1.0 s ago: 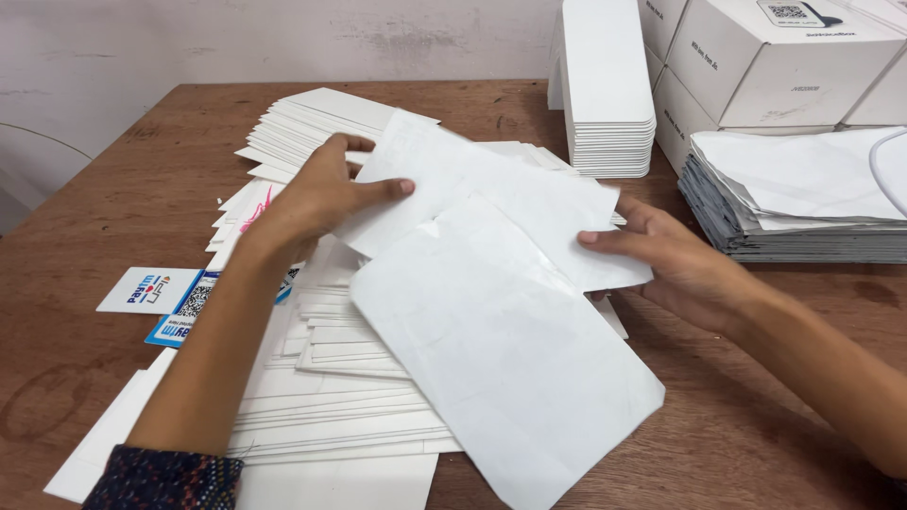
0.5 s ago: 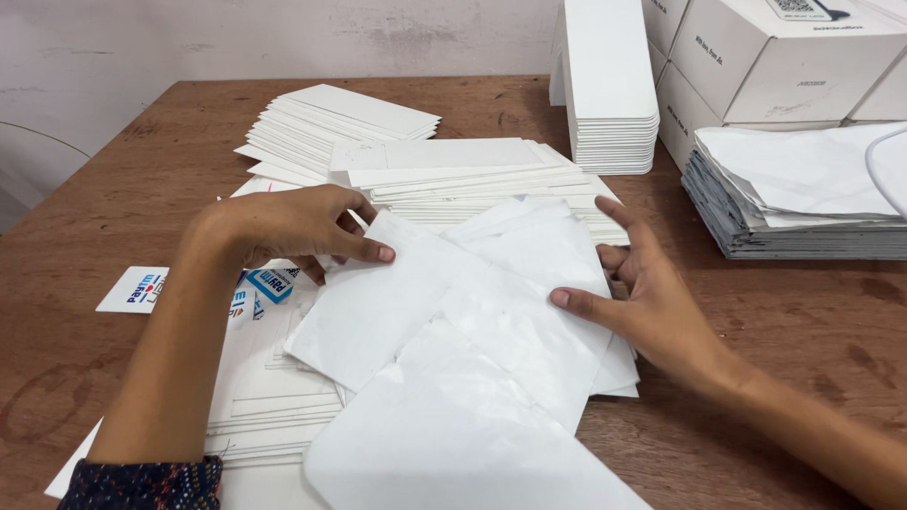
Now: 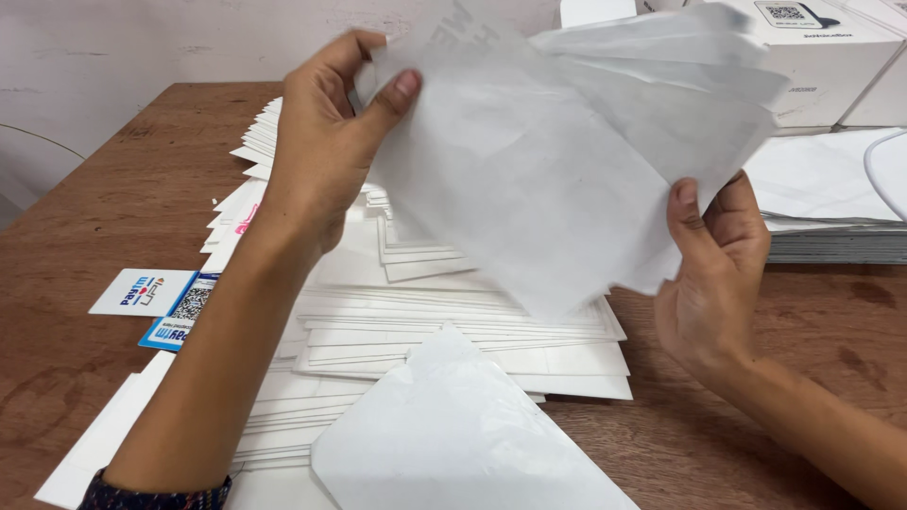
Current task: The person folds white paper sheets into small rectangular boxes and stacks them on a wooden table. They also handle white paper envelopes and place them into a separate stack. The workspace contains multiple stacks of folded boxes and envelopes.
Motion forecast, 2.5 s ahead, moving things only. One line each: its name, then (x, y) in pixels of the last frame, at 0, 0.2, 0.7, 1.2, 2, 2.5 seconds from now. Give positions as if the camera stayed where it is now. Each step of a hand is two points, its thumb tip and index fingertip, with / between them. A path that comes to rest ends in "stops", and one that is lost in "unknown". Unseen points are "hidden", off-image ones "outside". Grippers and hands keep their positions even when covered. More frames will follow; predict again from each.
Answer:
bunch of white paper envelopes: (560, 156) (555, 150) (540, 205) (546, 214) (827, 133) (825, 165)
left hand: (418, 88)/(415, 65) (430, 92)/(421, 44) (443, 188)/(408, 123) (432, 252)/(416, 176) (694, 133)/(664, 142) (740, 189)/(695, 187)
right hand: (682, 189)/(665, 170) (658, 208)/(640, 193) (646, 211)/(637, 200) (642, 232)/(632, 235) outside outside

